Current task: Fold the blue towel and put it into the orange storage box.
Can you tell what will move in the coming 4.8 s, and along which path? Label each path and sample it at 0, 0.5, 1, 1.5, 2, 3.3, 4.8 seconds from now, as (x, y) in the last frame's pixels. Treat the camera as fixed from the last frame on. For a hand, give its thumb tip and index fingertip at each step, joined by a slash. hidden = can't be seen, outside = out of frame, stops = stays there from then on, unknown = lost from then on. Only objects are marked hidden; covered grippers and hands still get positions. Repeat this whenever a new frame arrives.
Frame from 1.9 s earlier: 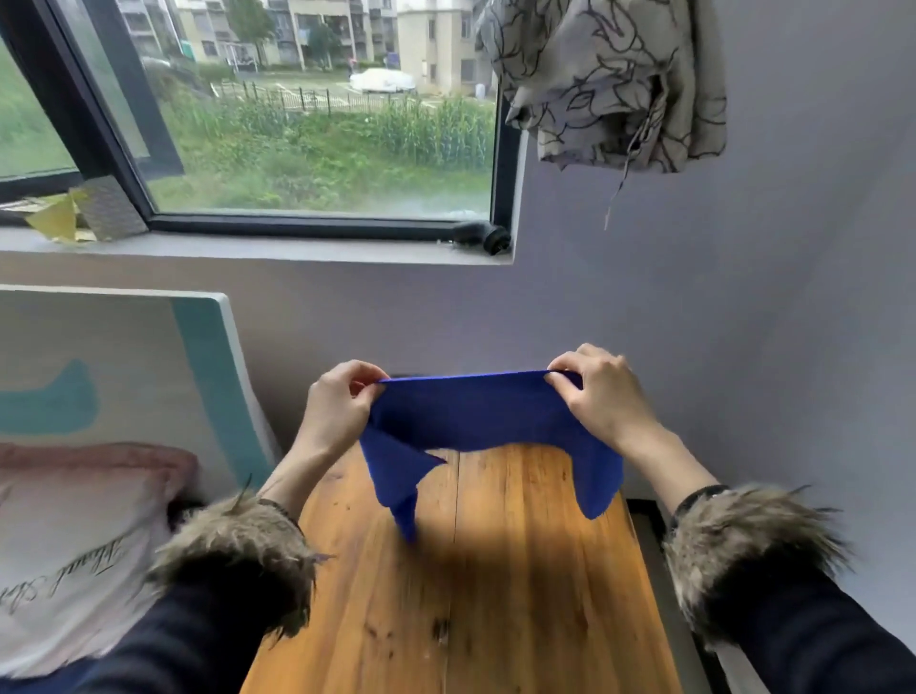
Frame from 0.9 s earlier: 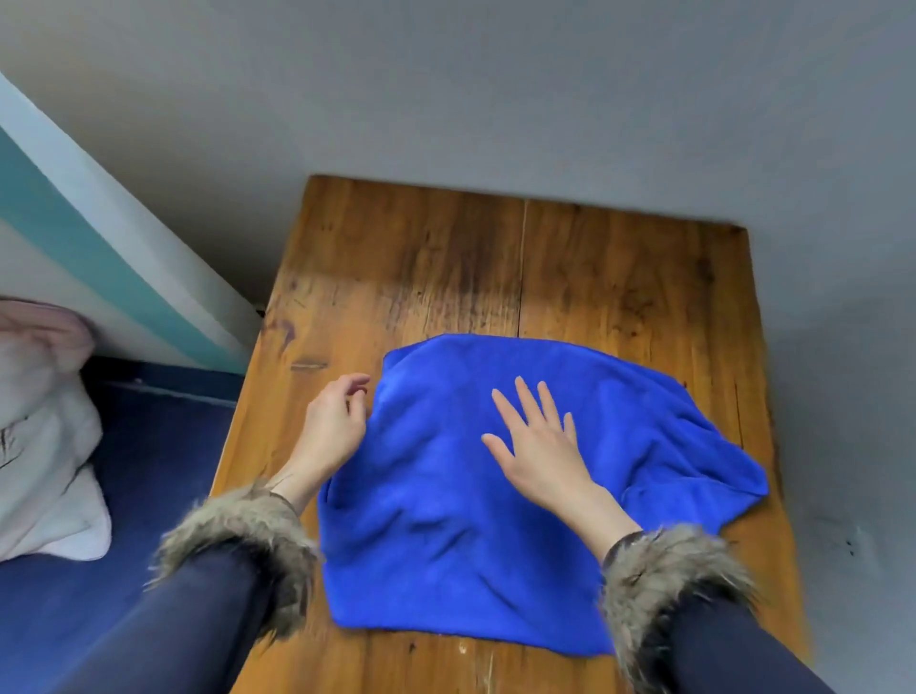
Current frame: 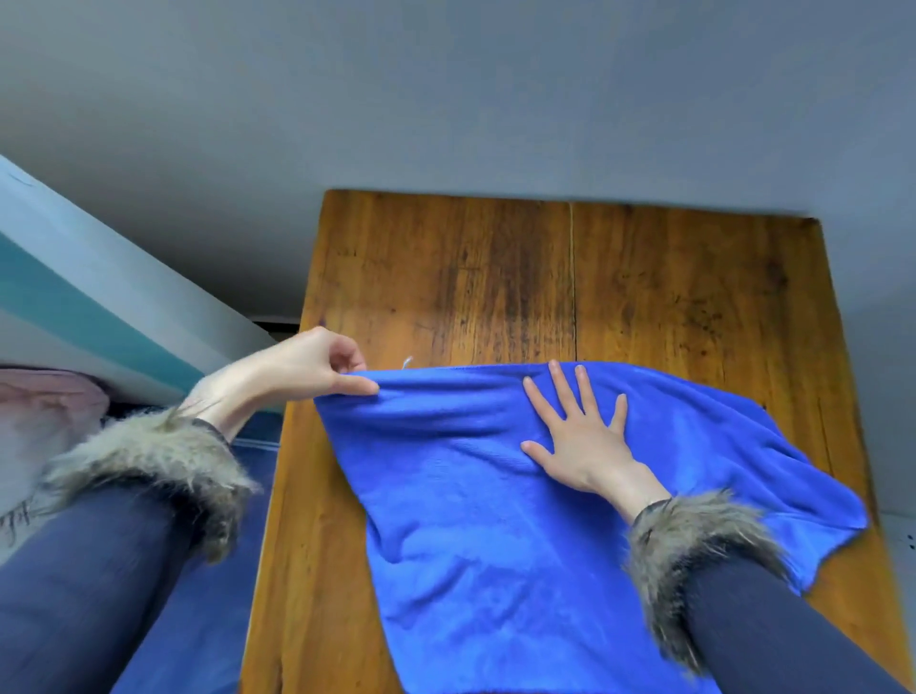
blue towel: (551, 522) (547, 519) (545, 517) (530, 527) (553, 520) (597, 499) (516, 526)
left hand: (382, 387)/(357, 387) (342, 367)/(311, 373) (297, 363)/(283, 361) (302, 348)/(305, 338) (352, 502)/(339, 518) (454, 496)/(448, 505) (326, 571)/(300, 550)
right hand: (524, 440)/(527, 378) (524, 441)/(529, 376) (524, 440)/(532, 376) (474, 443)/(485, 389) (421, 545)/(433, 503) (512, 472)/(516, 490) (374, 550)/(367, 484)

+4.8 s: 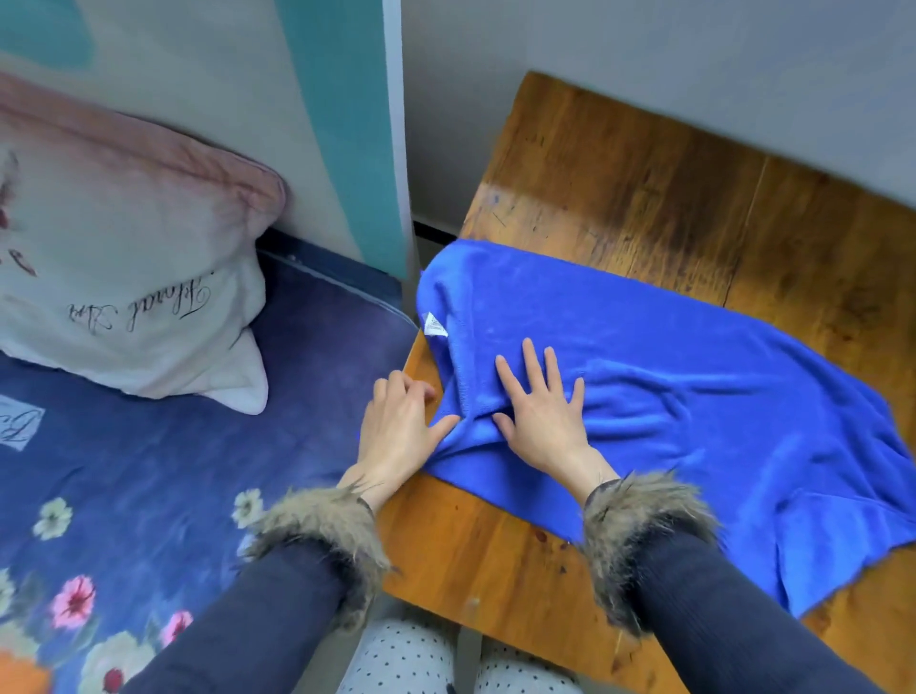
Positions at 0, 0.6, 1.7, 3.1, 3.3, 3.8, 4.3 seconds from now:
blue towel: (644, 422) (626, 416) (641, 422) (693, 470) (699, 471) (699, 454) (688, 437)
left hand: (455, 411)/(431, 389) (348, 377)/(338, 346) (517, 445)/(519, 362) (895, 597)/(902, 588) (895, 568)/(899, 560) (801, 539)/(836, 449) (803, 538)/(841, 450)
right hand: (495, 409)/(502, 353) (495, 381)/(507, 346) (556, 499)/(605, 433) outside/(913, 588) outside outside outside

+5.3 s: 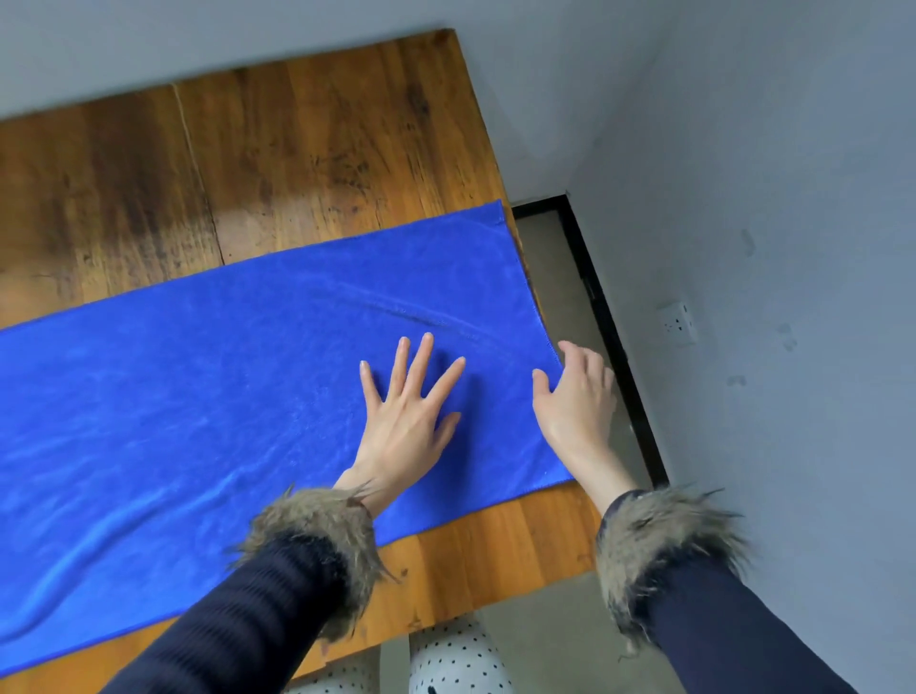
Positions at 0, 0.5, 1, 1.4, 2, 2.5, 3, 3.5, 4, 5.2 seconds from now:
blue towel: (208, 429) (292, 408) (292, 408) (292, 408) (295, 409) (336, 390) (368, 376) (383, 365) (379, 375) (368, 395)
left hand: (447, 418)/(454, 362) (141, 512)/(117, 466) outside outside/(1, 592) outside (35, 515)/(24, 533) (314, 474)/(326, 457) (452, 450)/(482, 431) (442, 430)/(440, 402) (246, 301)/(235, 256)
right hand: (542, 368)/(564, 343) (230, 465)/(242, 412) (25, 568)/(10, 491) (40, 572)/(9, 491) outside/(12, 505) (60, 588)/(84, 564) (402, 471)/(401, 494) (540, 458)/(536, 455) (529, 459)/(526, 471) (450, 337)/(442, 328)

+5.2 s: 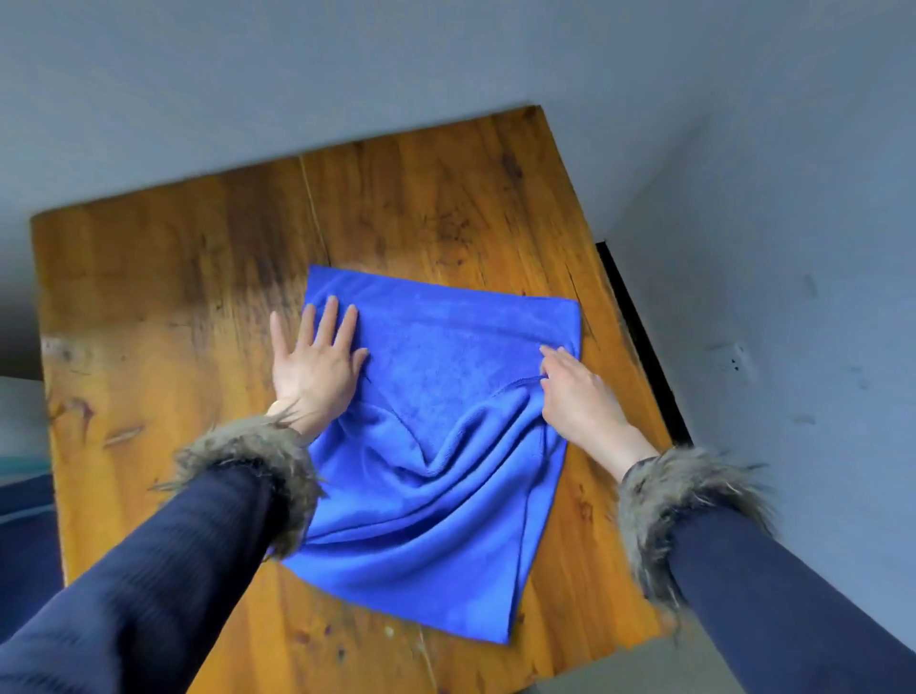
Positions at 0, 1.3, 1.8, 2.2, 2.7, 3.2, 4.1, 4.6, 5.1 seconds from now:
blue towel: (437, 436) (434, 464) (438, 454) (423, 460) (432, 432) (434, 431) (428, 416) (394, 315) outside
left hand: (361, 347)/(350, 305) (277, 537)/(270, 522) (324, 477)/(305, 458) (306, 409)/(295, 414) (314, 236)/(316, 236) (322, 257)/(322, 261) (297, 255)/(296, 247) (151, 159)/(165, 148) outside
right hand: (554, 380)/(541, 371) (527, 462)/(549, 432) (533, 384)/(540, 390) (555, 357)/(550, 360) (621, 293)/(616, 292) (579, 291)/(572, 289) (560, 271)/(561, 271) (568, 140)/(558, 127) outside

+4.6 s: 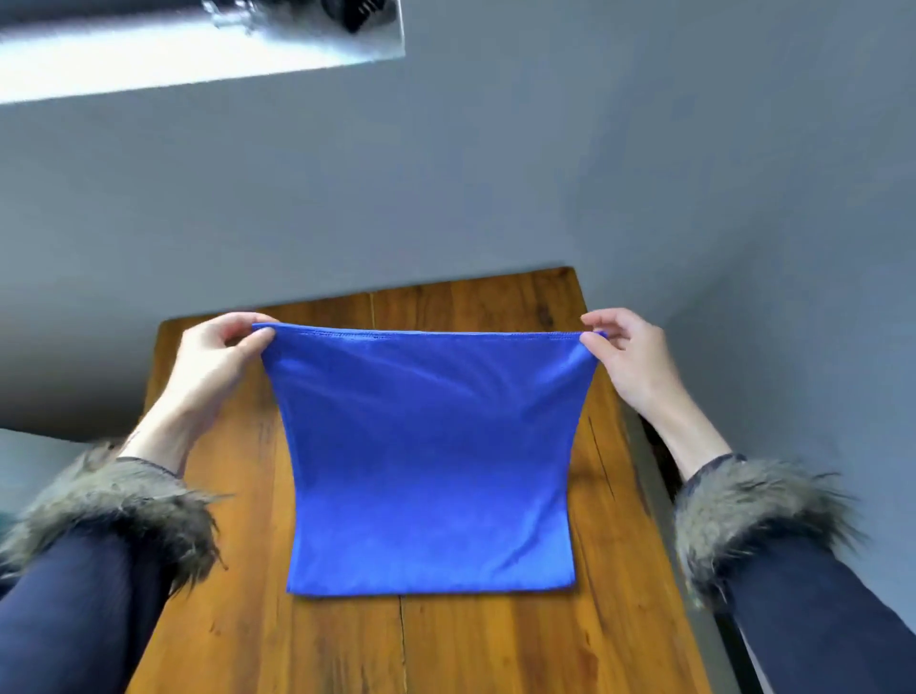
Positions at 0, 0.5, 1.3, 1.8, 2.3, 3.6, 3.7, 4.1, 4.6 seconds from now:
blue towel: (429, 458) (356, 296) (293, 444) (390, 588) (426, 634) (432, 568) stops
left hand: (271, 328)/(284, 325) (32, 225)/(32, 208) outside (203, 651)/(209, 660) (248, 659)/(255, 662) (313, 514)/(302, 486) (382, 548)/(381, 506) (358, 548)/(356, 505) (289, 583)/(275, 592)
right hand: (584, 332)/(576, 323) (681, 165)/(647, 163) (676, 202)/(641, 197) (614, 598)/(595, 601) (591, 601)/(582, 610) (548, 487)/(560, 461) (487, 525)/(491, 487) (530, 545)/(534, 502) (418, 574)/(433, 522)

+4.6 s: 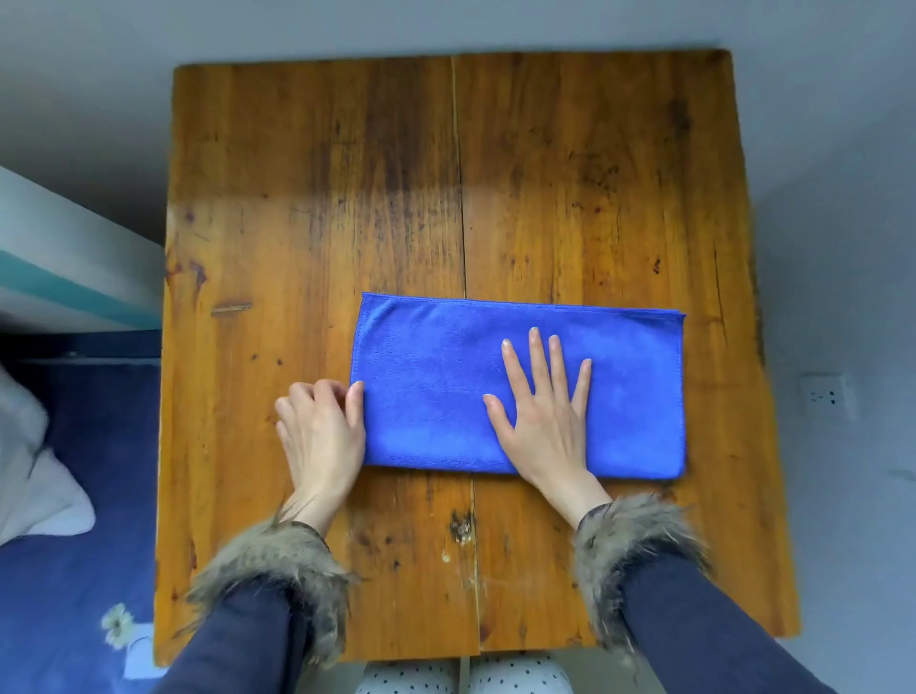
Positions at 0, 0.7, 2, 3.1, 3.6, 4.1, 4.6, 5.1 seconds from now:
blue towel: (518, 386) (519, 386) (603, 388) (604, 388) (597, 389) (593, 408) (502, 571) outside
left hand: (352, 386)/(334, 395) (377, 390)/(365, 384) (682, 410)/(669, 369) (589, 368)/(591, 325) (519, 373)/(506, 354) (541, 399)/(538, 405) (430, 624)/(435, 614) outside
right hand: (493, 395)/(512, 346) (494, 391)/(514, 344) (709, 422)/(690, 413) (633, 362)/(636, 317) (678, 386)/(690, 370) (654, 393)/(655, 406) (560, 523)/(551, 511) outside

